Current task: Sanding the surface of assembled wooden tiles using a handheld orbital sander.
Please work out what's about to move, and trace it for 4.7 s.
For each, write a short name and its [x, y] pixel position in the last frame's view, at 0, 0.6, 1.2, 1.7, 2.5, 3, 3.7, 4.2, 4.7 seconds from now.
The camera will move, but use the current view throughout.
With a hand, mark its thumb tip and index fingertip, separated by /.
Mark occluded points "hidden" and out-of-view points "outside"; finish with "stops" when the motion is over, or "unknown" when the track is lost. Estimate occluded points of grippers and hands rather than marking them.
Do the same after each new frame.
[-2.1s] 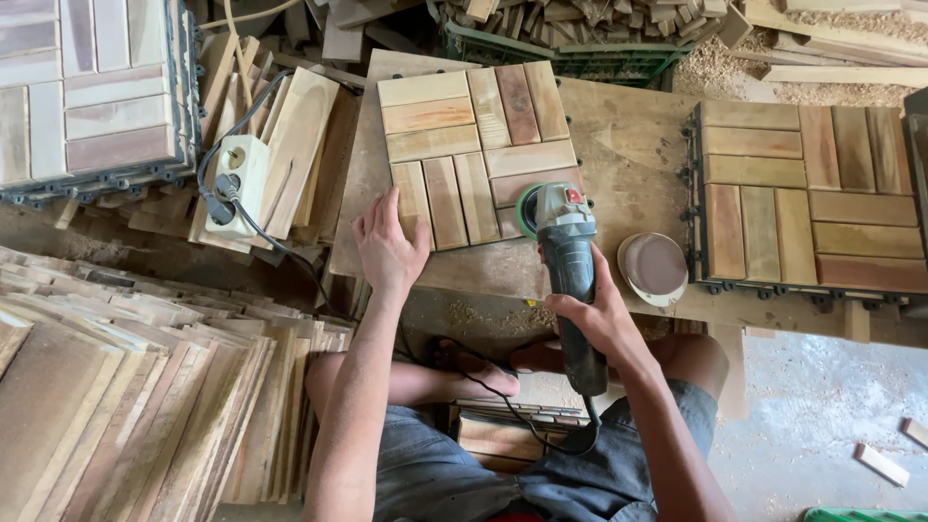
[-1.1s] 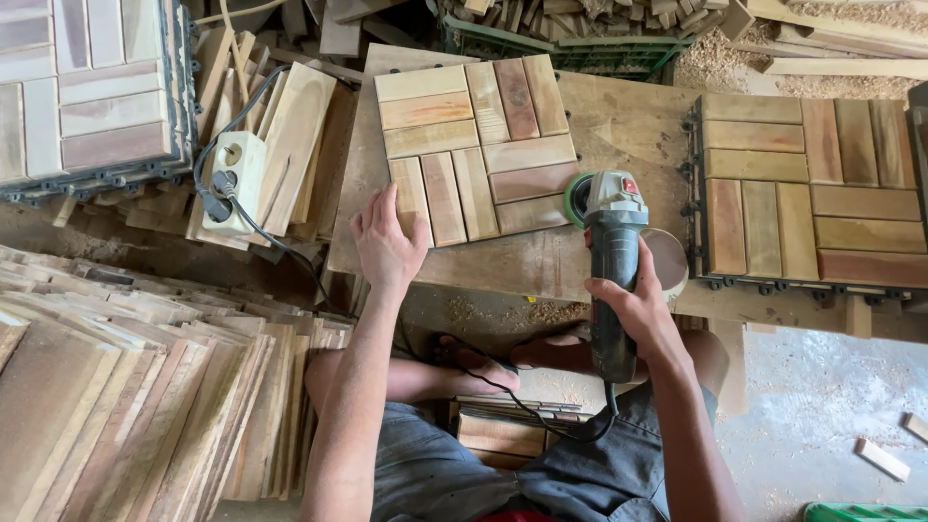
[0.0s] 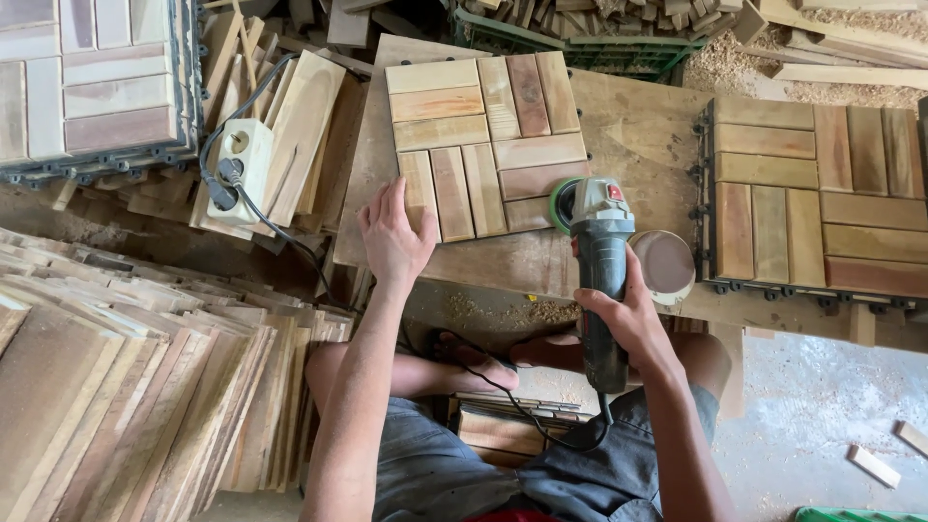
grey-blue handheld sander with green pad: [602, 265] [598, 266] [601, 268] [611, 271] [588, 254] [603, 256] [613, 249] [553, 247] [613, 231]
right hand: [571, 294]/[613, 237] [571, 295]/[612, 238] [573, 296]/[615, 241] [577, 301]/[615, 249] [555, 282]/[596, 228] [566, 286]/[608, 234] [575, 279]/[619, 230] [523, 282]/[553, 221] [575, 261]/[616, 212]

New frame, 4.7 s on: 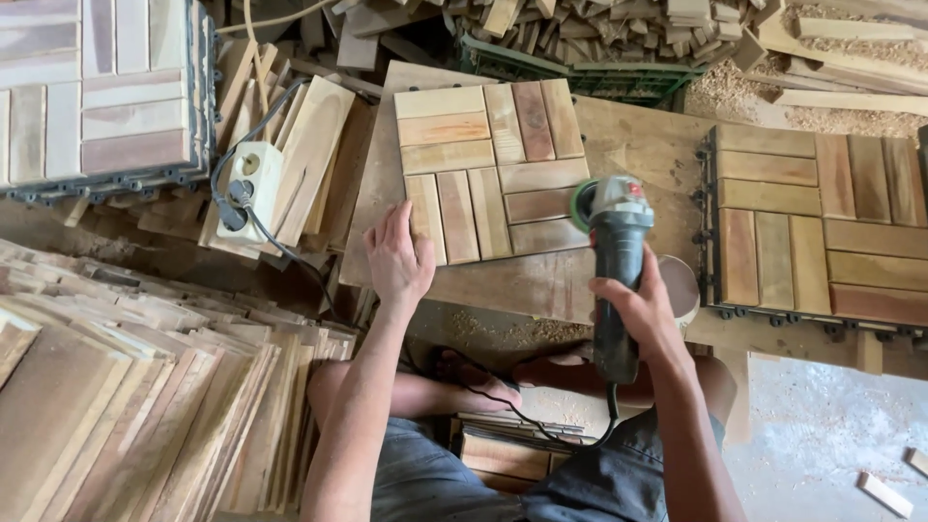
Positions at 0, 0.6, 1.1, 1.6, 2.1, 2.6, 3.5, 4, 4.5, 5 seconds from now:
grey-blue handheld sander with green pad: [618, 258] [568, 267] [604, 263] [583, 263] [608, 261] [591, 260] [604, 265] [621, 268] stops
right hand: [579, 288]/[621, 238] [538, 304]/[568, 242] [568, 292]/[609, 241] [546, 297]/[585, 237] [579, 288]/[618, 241] [559, 291]/[599, 238] [571, 293]/[615, 242] [583, 295]/[627, 248] stops

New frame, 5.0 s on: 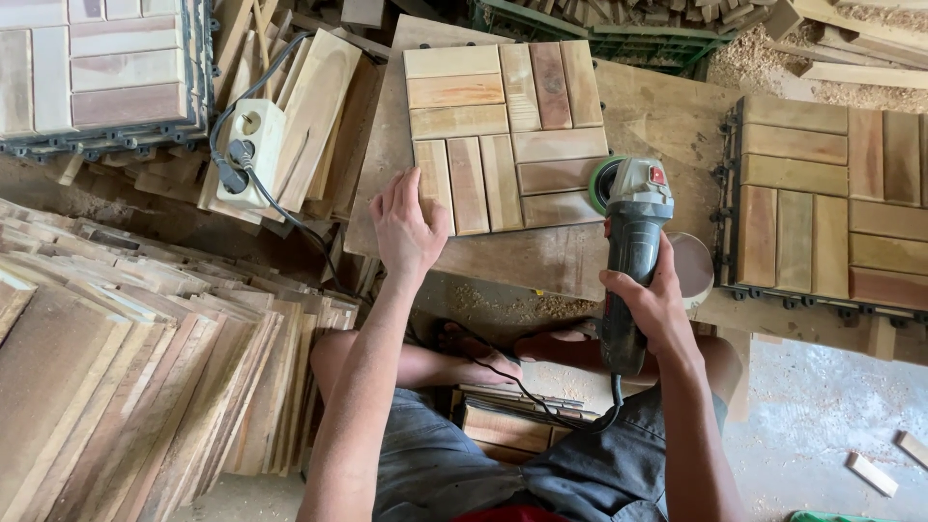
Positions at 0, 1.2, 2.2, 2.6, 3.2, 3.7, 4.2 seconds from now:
grey-blue handheld sander with green pad: [634, 246] [636, 248] [640, 236] [635, 235] [604, 238] [642, 239] [587, 241]
right hand: [596, 275]/[643, 227] [598, 276]/[645, 229] [610, 264]/[653, 212] [607, 262]/[651, 211] [566, 277]/[608, 212] [606, 265]/[654, 214] [552, 278]/[592, 213]

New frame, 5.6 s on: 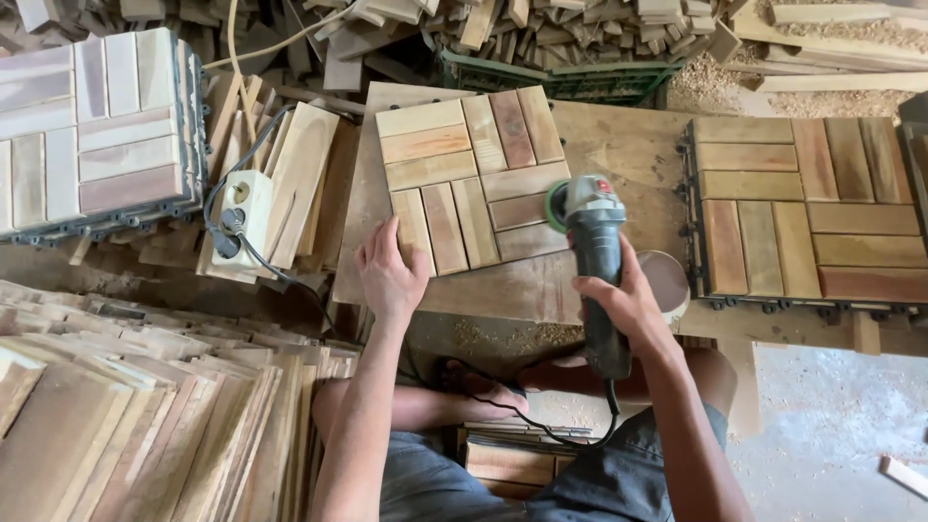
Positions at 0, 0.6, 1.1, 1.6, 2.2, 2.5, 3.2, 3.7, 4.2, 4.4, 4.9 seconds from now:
grey-blue handheld sander with green pad: [597, 255] [542, 267] [590, 243] [557, 257] [581, 258] [552, 268] [553, 266] [558, 265] [570, 262] stops
right hand: [570, 284]/[606, 230] [514, 301]/[544, 234] [567, 268]/[601, 219] [525, 295]/[556, 231] [562, 288]/[596, 233] [526, 302]/[558, 237] [521, 303]/[554, 239] [528, 301]/[563, 239] [541, 297]/[579, 237] [542, 295]/[579, 237] [537, 302]/[572, 241]

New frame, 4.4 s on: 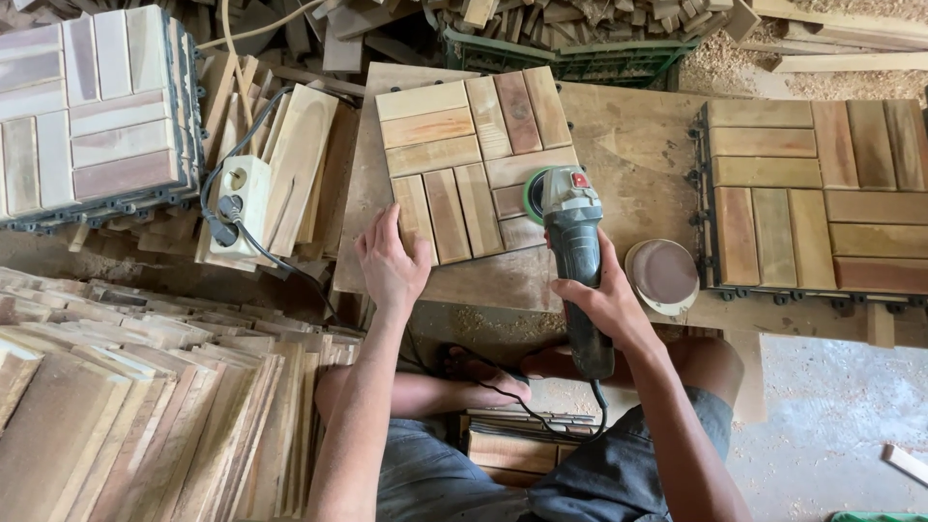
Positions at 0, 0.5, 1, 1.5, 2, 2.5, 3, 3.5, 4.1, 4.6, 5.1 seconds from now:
grey-blue handheld sander with green pad: [577, 252] [572, 257] [569, 260] [616, 256] [577, 284] [620, 268] [568, 284] [588, 283] [597, 279] [573, 292] [603, 281]
right hand: [546, 287]/[586, 226] [542, 294]/[578, 231] [537, 297]/[570, 232] [589, 283]/[629, 231] [549, 319]/[582, 250] [592, 299]/[641, 238] [546, 322]/[583, 252] [565, 317]/[608, 250] [572, 311]/[620, 246] [549, 326]/[585, 258] [579, 309]/[619, 251]

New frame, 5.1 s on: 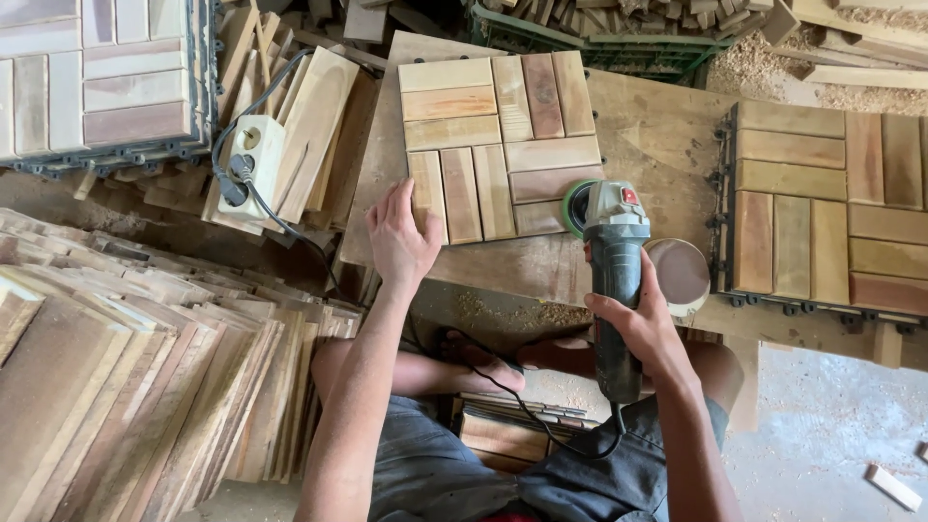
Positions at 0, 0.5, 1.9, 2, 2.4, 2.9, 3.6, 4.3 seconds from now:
grey-blue handheld sander with green pad: [616, 271] [619, 272] [584, 266] [575, 265] [625, 259] [589, 274] [635, 273] [589, 282]
right hand: [589, 297]/[635, 242] [590, 299]/[636, 245] [558, 300]/[595, 240] [542, 298]/[588, 237] [593, 290]/[646, 232] [558, 308]/[608, 244] [605, 295]/[656, 248] [560, 315]/[603, 252]

